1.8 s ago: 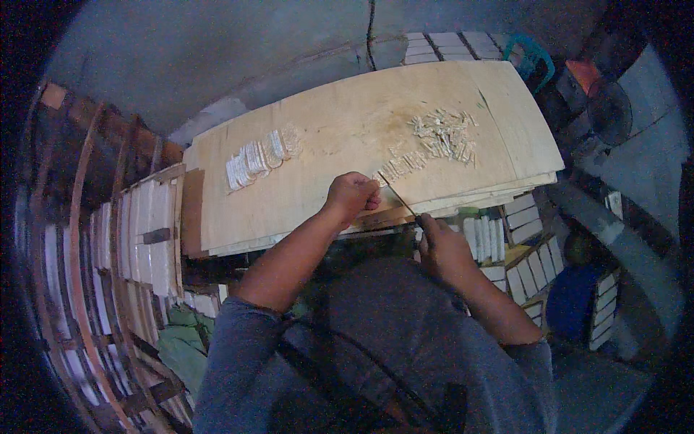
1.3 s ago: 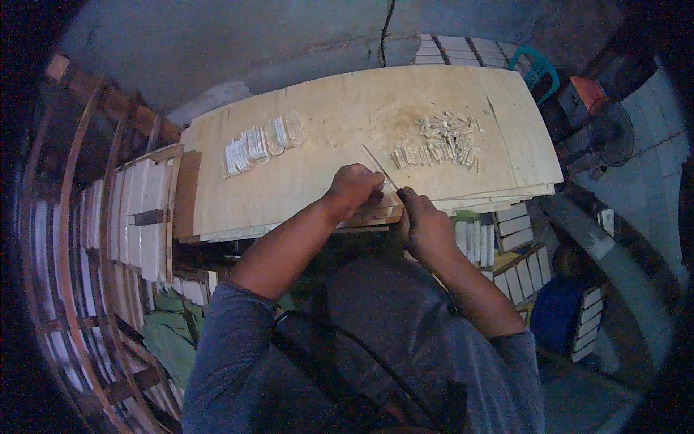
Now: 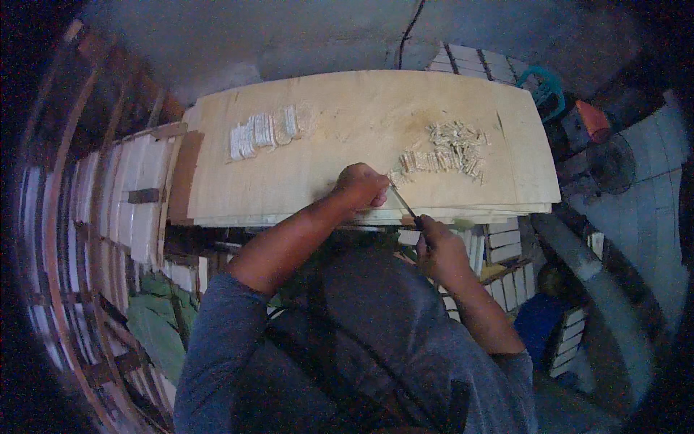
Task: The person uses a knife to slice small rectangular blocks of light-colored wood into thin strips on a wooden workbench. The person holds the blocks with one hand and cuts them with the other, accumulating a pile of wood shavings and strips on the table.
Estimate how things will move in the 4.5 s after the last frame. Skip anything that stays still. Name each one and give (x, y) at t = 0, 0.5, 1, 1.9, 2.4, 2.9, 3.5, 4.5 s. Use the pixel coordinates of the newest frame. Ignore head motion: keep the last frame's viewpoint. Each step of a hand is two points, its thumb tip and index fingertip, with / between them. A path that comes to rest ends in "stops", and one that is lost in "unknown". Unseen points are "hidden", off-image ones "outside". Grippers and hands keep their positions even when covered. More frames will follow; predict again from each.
knife with black and yellow handle: (410, 210) (480, 164) (508, 146) (516, 189) (515, 205) (419, 185) (444, 190) (426, 195)
bunch of pale sticks: (291, 122) (291, 122) (291, 122) (305, 108) (338, 115) (384, 159) (401, 172) (401, 166)
left hand: (385, 194)/(377, 192) (425, 154)/(408, 137) (385, 127)/(361, 100) (304, 125)/(292, 104) (336, 130)/(334, 105) (373, 174)/(374, 143) (396, 181)/(392, 162) (391, 181)/(386, 155)
right hand: (421, 239)/(422, 215) (477, 188)/(480, 176) (497, 167)/(502, 160) (508, 220)/(514, 207) (506, 233)/(513, 220) (426, 210)/(427, 193) (443, 217)/(450, 200) (428, 220)/(432, 201)

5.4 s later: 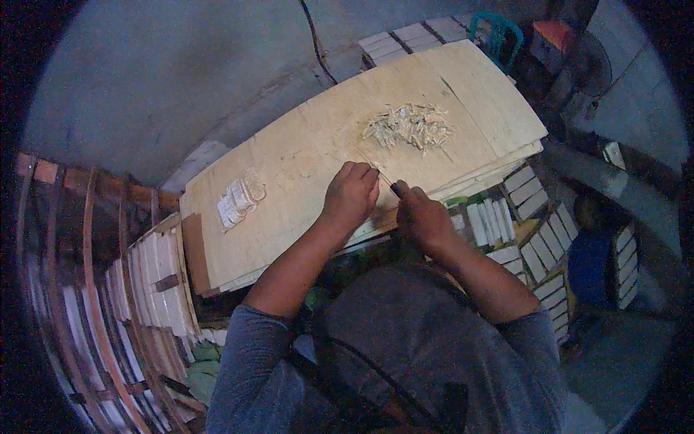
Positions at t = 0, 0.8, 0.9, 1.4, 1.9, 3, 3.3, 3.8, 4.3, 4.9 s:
knife with black and yellow handle: (390, 184) (382, 181) (381, 181) (398, 188) (403, 202) (404, 204) (374, 186) (378, 187) (387, 189) (402, 184)
left hand: (375, 186)/(375, 173) (374, 187)/(373, 179) (374, 188)/(373, 179) (373, 187)/(371, 180) (372, 188)/(371, 182) (368, 192)/(367, 185) (366, 193)/(366, 187) (365, 192)/(364, 186) (364, 192)/(362, 187) (363, 195)/(361, 180)
right hand: (403, 210)/(398, 188) (398, 212)/(397, 188) (396, 211)/(394, 187) (410, 221)/(408, 194) (416, 230)/(414, 204) (419, 233)/(412, 207) (391, 216)/(389, 193) (400, 218)/(392, 192) (405, 220)/(400, 196) (419, 215)/(411, 191)

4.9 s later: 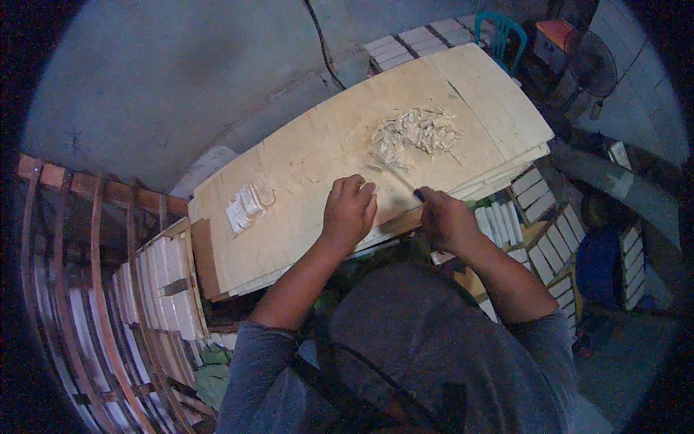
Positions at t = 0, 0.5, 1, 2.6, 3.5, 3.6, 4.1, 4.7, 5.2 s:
knife with black and yellow handle: (411, 189) (404, 196) (383, 198) (376, 198) (400, 215) (397, 206) (399, 216) (391, 213) (397, 215)
left hand: (373, 200)/(370, 185) (373, 206)/(360, 180) (373, 203)/(371, 194) (368, 207)/(369, 200) (369, 210)/(368, 201) (368, 211)/(367, 201) (366, 212)/(367, 203) (367, 212)/(365, 203) (359, 198)/(357, 203)
right hand: (428, 219)/(420, 195) (420, 221)/(415, 197) (405, 230)/(399, 203) (398, 229)/(391, 202) (418, 243)/(414, 219) (413, 236)/(407, 211) (416, 247)/(415, 222) (410, 240)/(400, 216) (424, 242)/(415, 222)

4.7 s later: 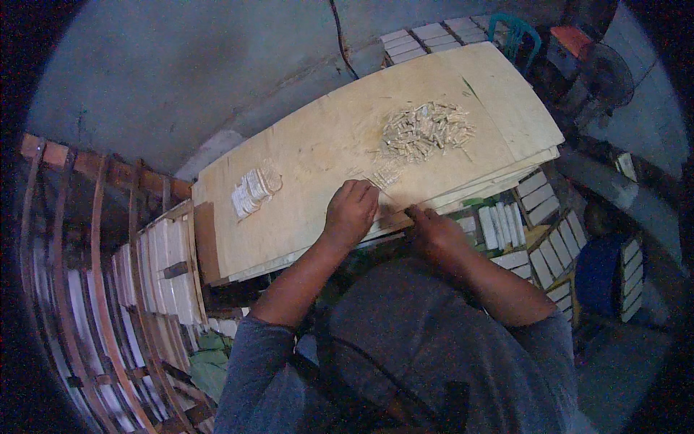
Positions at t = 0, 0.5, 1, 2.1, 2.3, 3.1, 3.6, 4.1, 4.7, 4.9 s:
knife with black and yellow handle: (399, 205) (405, 207) (405, 199) (416, 195) (439, 180) (456, 129) (469, 141) (498, 167) stops
wide bunch of pale sticks: (255, 187) (255, 187) (255, 187) (255, 187) (255, 187) (255, 187) (266, 172) (263, 169) (266, 163) (269, 163)
left hand: (375, 203)/(374, 194) (368, 188)/(365, 193) (373, 185)/(370, 189) (374, 184)/(374, 191) (383, 180)/(382, 181) (285, 177)/(250, 177) (280, 178)/(262, 169) (270, 176)/(256, 167) (279, 170)/(258, 158) (278, 174)/(260, 156)
right hand: (417, 233)/(408, 209) (431, 237)/(423, 216) (424, 224)/(416, 203) (433, 221)/(430, 199) (450, 205)/(450, 185) (455, 152)/(456, 140) (472, 177)/(475, 159) (496, 201)/(500, 184) (498, 204)/(502, 185) (500, 207)/(504, 188)

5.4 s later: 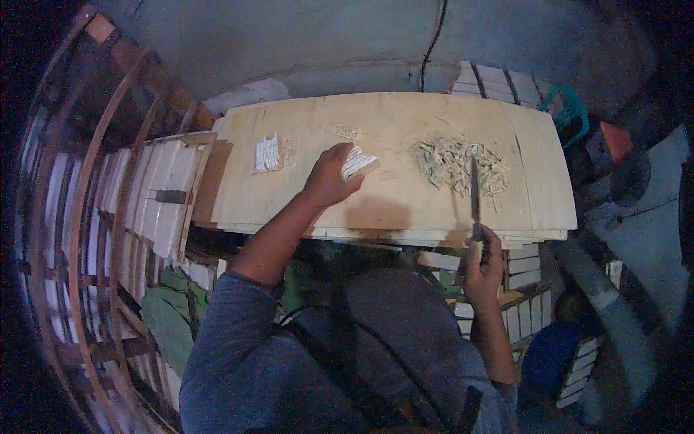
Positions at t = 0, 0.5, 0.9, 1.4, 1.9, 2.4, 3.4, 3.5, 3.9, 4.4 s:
knife with black and yellow handle: (476, 212) (409, 207) (390, 188) (409, 208) (432, 210) (422, 219) (436, 215) (429, 208) (410, 194) (429, 219)
wide bunch of pale sticks: (357, 162) (330, 165) (333, 168) (377, 187) (396, 193) (387, 191) (396, 190) (402, 188) (405, 184) (409, 191)
left hand: (358, 179)/(351, 145) (335, 181)/(326, 154) (339, 186)/(330, 162) (377, 204)/(375, 176) (392, 201)/(384, 180) (377, 208)/(370, 180) (392, 200)/(393, 177) (397, 200)/(402, 185) (398, 200)/(401, 193) (397, 199)/(400, 192)
right hand: (475, 245)/(481, 227) (423, 229)/(422, 212) (398, 210)/(399, 194) (417, 231)/(419, 214) (432, 234)/(437, 220) (426, 244)/(431, 224) (436, 239)/(442, 220) (431, 236)/(436, 215) (414, 225)/(417, 204) (433, 248)/(436, 227)

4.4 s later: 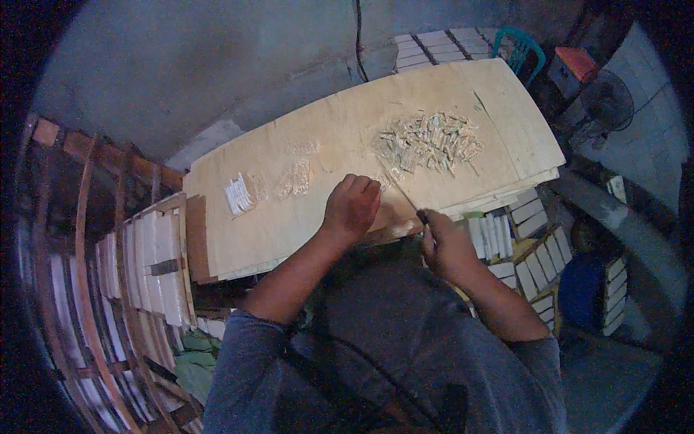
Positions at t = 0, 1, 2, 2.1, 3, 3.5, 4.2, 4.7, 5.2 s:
knife with black and yellow handle: (413, 206) (381, 193) (402, 215) (396, 202) (388, 212) (375, 201) (382, 211) (418, 175) (369, 160)
wide bunch of pale sticks: (382, 187) hidden hidden hidden hidden hidden hidden (359, 196) (352, 196)
left hand: (375, 197)/(375, 189) (372, 200)/(373, 193) (370, 204)/(373, 193) (368, 204)/(371, 193) (368, 206)/(368, 197) (364, 207)/(365, 199) (361, 209)/(364, 200) (364, 209)/(355, 182) (358, 207)/(350, 181)
right hand: (426, 234)/(422, 211) (398, 227)/(395, 201) (421, 245)/(416, 223) (411, 234)/(406, 209) (404, 239)/(398, 216) (392, 232)/(389, 209) (396, 240)/(393, 218) (433, 201)/(433, 181) (381, 180)/(386, 163)

